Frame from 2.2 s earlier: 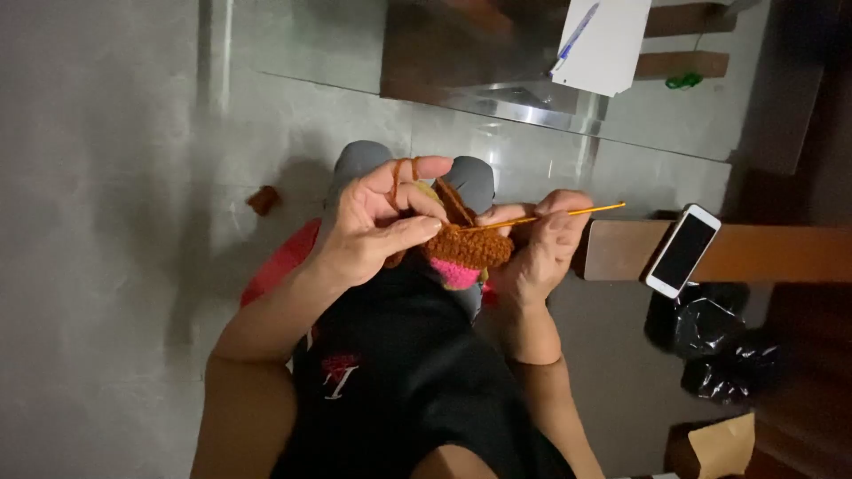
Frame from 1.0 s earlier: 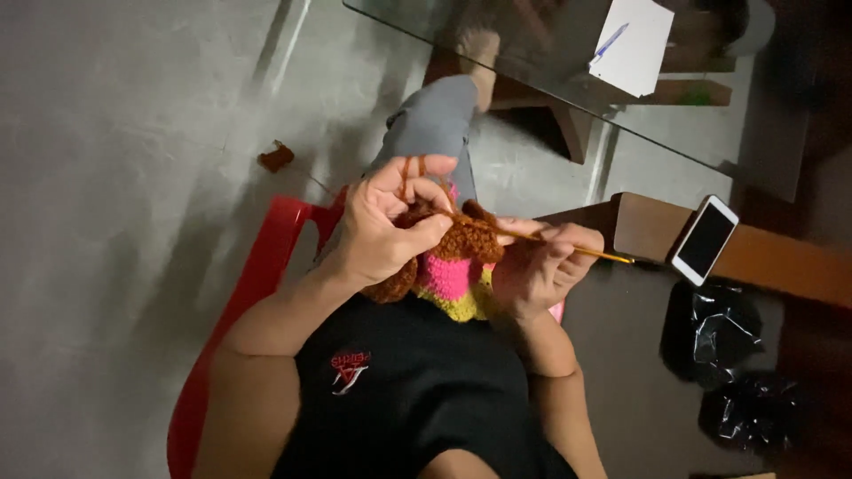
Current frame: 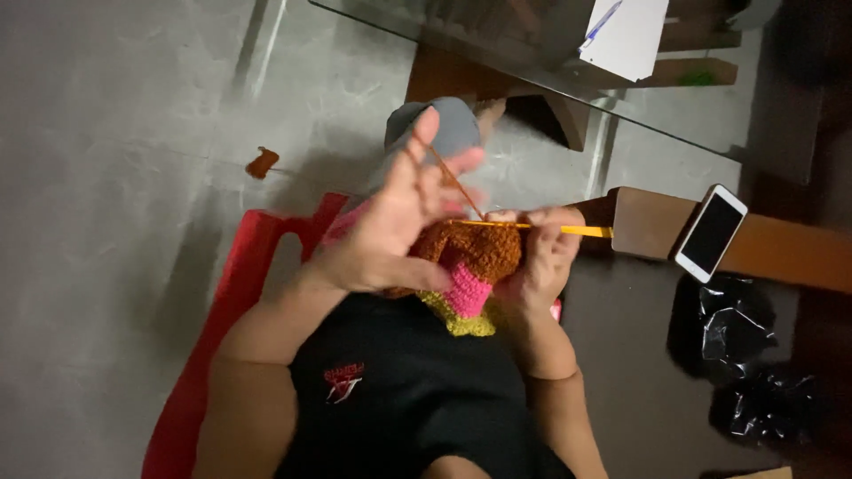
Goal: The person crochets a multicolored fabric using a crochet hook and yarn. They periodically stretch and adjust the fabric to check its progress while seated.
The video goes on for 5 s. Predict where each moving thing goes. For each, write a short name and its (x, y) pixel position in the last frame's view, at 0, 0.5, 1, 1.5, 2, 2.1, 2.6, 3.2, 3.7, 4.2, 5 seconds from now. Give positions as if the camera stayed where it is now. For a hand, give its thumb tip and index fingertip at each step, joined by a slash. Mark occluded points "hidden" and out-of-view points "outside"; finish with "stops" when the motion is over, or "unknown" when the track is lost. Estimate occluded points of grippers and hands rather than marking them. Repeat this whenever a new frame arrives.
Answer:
brown, pink and yellow crocheted fabric: (463, 269) (447, 268) (442, 263) (444, 272) (440, 269) (440, 269) (446, 264) (453, 269) (446, 269) (453, 275) (461, 273)
golden crochet hook: (530, 226) (491, 234) (550, 230) (506, 244) (546, 268) (551, 265) (506, 238) (544, 241) (501, 264) (526, 251) (526, 269)
small bundle of brown yarn: (262, 164) (297, 173) stops
left hand: (443, 286)/(429, 116) (478, 233)/(428, 127) (461, 223)/(442, 129) (481, 238)/(456, 132) (454, 236)/(463, 159) (450, 243)/(467, 173) (466, 233)/(462, 167) (458, 228)/(456, 172) (467, 239)/(467, 176) (477, 249)/(475, 206) (493, 234)/(462, 137)
right hand: (542, 228)/(534, 221) (483, 251)/(493, 238) (570, 230)/(552, 222) (504, 250)/(500, 230) (564, 283)/(544, 266) (576, 272)/(551, 263) (496, 260)/(493, 242) (558, 246)/(545, 239) (478, 272)/(485, 259) (523, 261)/(500, 250) (530, 275)/(513, 236)

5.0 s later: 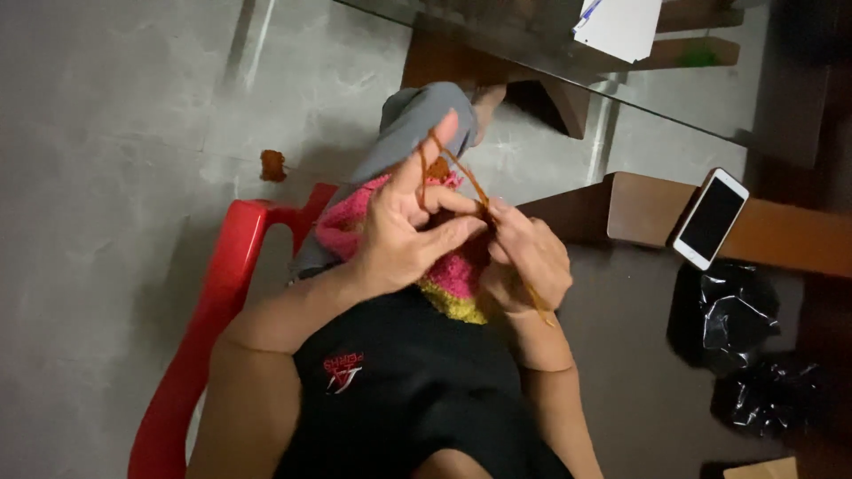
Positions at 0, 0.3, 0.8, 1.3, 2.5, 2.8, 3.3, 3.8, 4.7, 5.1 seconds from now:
brown, pink and yellow crocheted fabric: (445, 263) (444, 267) (443, 261) (438, 265) (436, 245) (452, 248) (455, 259) (454, 260) (444, 260) (443, 259)
golden crochet hook: (511, 258) (513, 245) (548, 247) (497, 235) (554, 216) (549, 230) (560, 220) (560, 230) (521, 246) (552, 235)
left hand: (478, 223)/(444, 123) (475, 238)/(470, 135) (470, 226)/(470, 166) (475, 227)/(455, 136) (414, 178)/(396, 189) (469, 265)/(436, 109) (465, 224)/(469, 123) (456, 222)/(441, 135) (469, 230)/(469, 149) (450, 221)/(443, 155)
right hand: (515, 264)/(499, 225) (516, 244)/(505, 236) (563, 257)/(546, 241) (489, 248)/(484, 232) (572, 210)/(552, 214) (557, 229)/(549, 228) (575, 224)/(564, 212) (591, 232)/(585, 223) (526, 266)/(511, 243) (579, 240)/(558, 239)

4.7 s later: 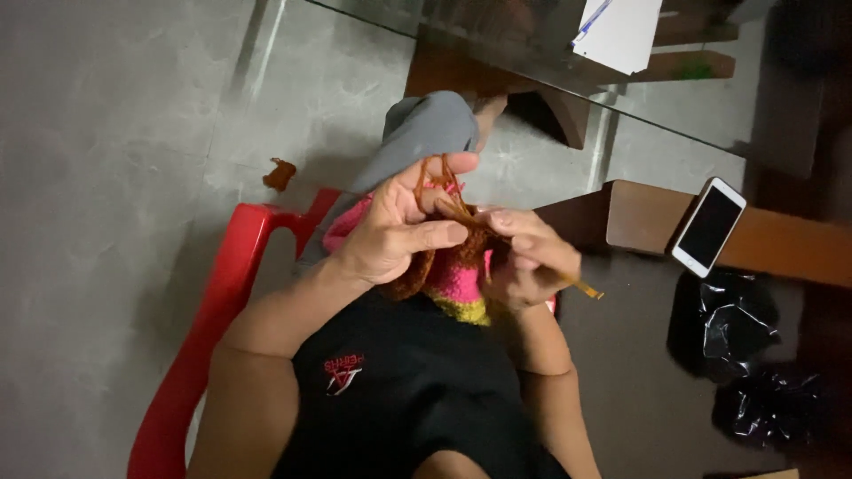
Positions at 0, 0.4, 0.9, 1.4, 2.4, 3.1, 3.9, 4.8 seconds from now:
brown, pink and yellow crocheted fabric: (447, 263) (446, 261) (449, 265) (441, 268) (440, 248) (445, 270) (442, 268) (453, 263)
golden crochet hook: (522, 250) (553, 239) (502, 236) (531, 255) (548, 213) (509, 236) (509, 232) (549, 221)
left hand: (472, 234)/(472, 156) (453, 224)/(447, 161) (466, 228)/(447, 143) (465, 246)/(462, 163) (433, 192)/(412, 221) (480, 244)/(442, 126) (476, 248)/(458, 155) (448, 222)/(450, 170)
right hand: (527, 269)/(513, 247) (578, 244)/(559, 243) (479, 239)/(481, 225) (535, 258)/(505, 248) (561, 201)/(539, 207) (509, 248)/(502, 233) (507, 248)/(491, 246) (572, 218)/(554, 218)

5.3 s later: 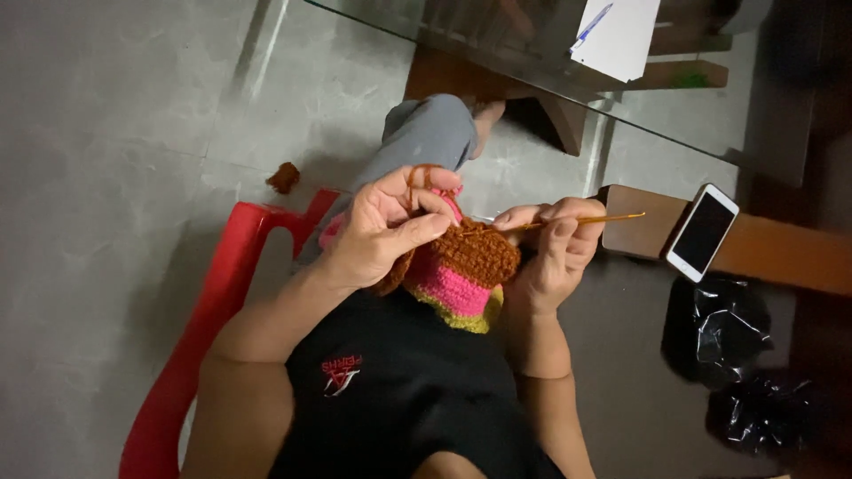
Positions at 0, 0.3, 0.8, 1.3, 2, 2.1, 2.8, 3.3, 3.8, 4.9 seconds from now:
brown, pink and yellow crocheted fabric: (453, 263) (450, 264) (437, 257) (434, 261) (446, 254) (442, 257) (438, 257) (454, 276) (457, 277) (425, 242)
golden crochet hook: (549, 224) (532, 239) (478, 246) (520, 267) (563, 236) (552, 230) (550, 248) (555, 264) (557, 241) (511, 200)
left hand: (450, 223)/(453, 175) (451, 224)/(448, 180) (458, 228)/(445, 142) (436, 221)/(439, 166) (429, 205)/(425, 204) (433, 222)/(421, 245) (437, 203)/(426, 174) (505, 256)/(465, 126) (531, 242)/(505, 86) (456, 204)/(455, 147)
right hand: (575, 218)/(555, 222) (562, 242)/(552, 241) (449, 242)/(465, 246) (538, 274)/(511, 271) (579, 222)/(563, 225) (569, 213)/(555, 222) (565, 244)/(560, 247) (557, 272)/(561, 260) (578, 265)/(578, 243) (534, 199)/(525, 197)

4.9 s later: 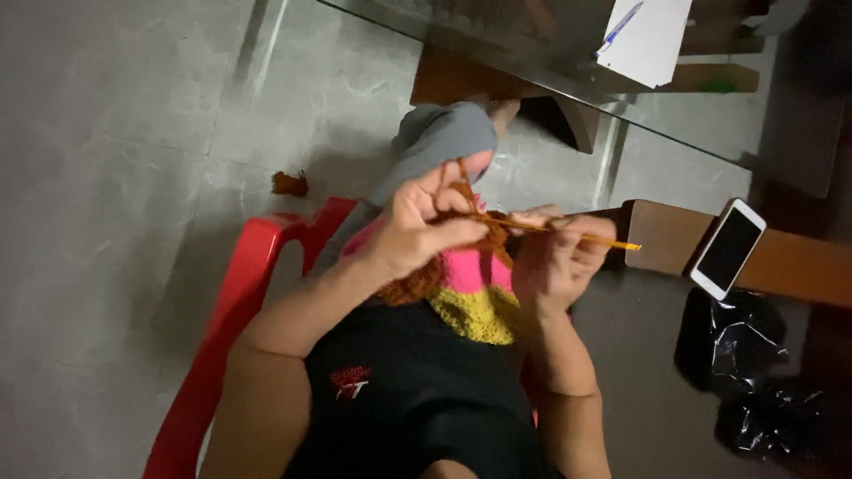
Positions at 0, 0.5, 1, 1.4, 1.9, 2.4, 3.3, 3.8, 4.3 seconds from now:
brown, pink and yellow crocheted fabric: (455, 271) (456, 273) (457, 272) (458, 271) (452, 261) (461, 273) (464, 264) (442, 242) (429, 112)
golden crochet hook: (549, 230) (518, 240) (564, 246) (533, 212) (552, 212) (578, 222) (545, 208) hidden hidden
left hand: (489, 233)/(488, 171) (497, 228)/(489, 155) (465, 253)/(487, 202) (506, 243)/(512, 179) (443, 182)/(438, 185) (503, 251)/(499, 148) (502, 231)/(500, 175) (402, 143)/(406, 146) unknown
right hand: (575, 232)/(563, 226) (503, 235)/(500, 235) (589, 245)/(572, 246) (559, 208)/(545, 209) (571, 200)/(553, 211) (599, 219)/(576, 219) (567, 204)/(552, 204) (453, 237)/(463, 219) (732, 183)/(760, 178)

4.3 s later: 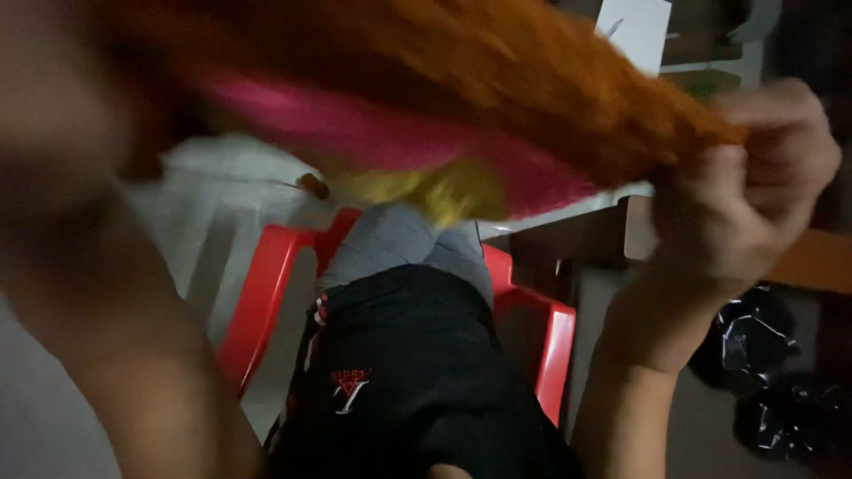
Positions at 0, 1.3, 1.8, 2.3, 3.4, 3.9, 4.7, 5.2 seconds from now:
brown, pink and yellow crocheted fabric: (426, 106) (420, 206) (440, 186) (578, 180) (444, 260) (438, 223) (439, 186) (447, 183)
golden crochet hook: hidden (541, 206) hidden hidden (561, 337) (550, 342) (577, 227) (597, 142)
right hand: (685, 147)/(707, 140) (506, 189)/(503, 187) (576, 137)/(573, 132) outside (525, 339)/(522, 329) (515, 342)/(501, 321) (578, 234)/(576, 241) (564, 134)/(561, 131)

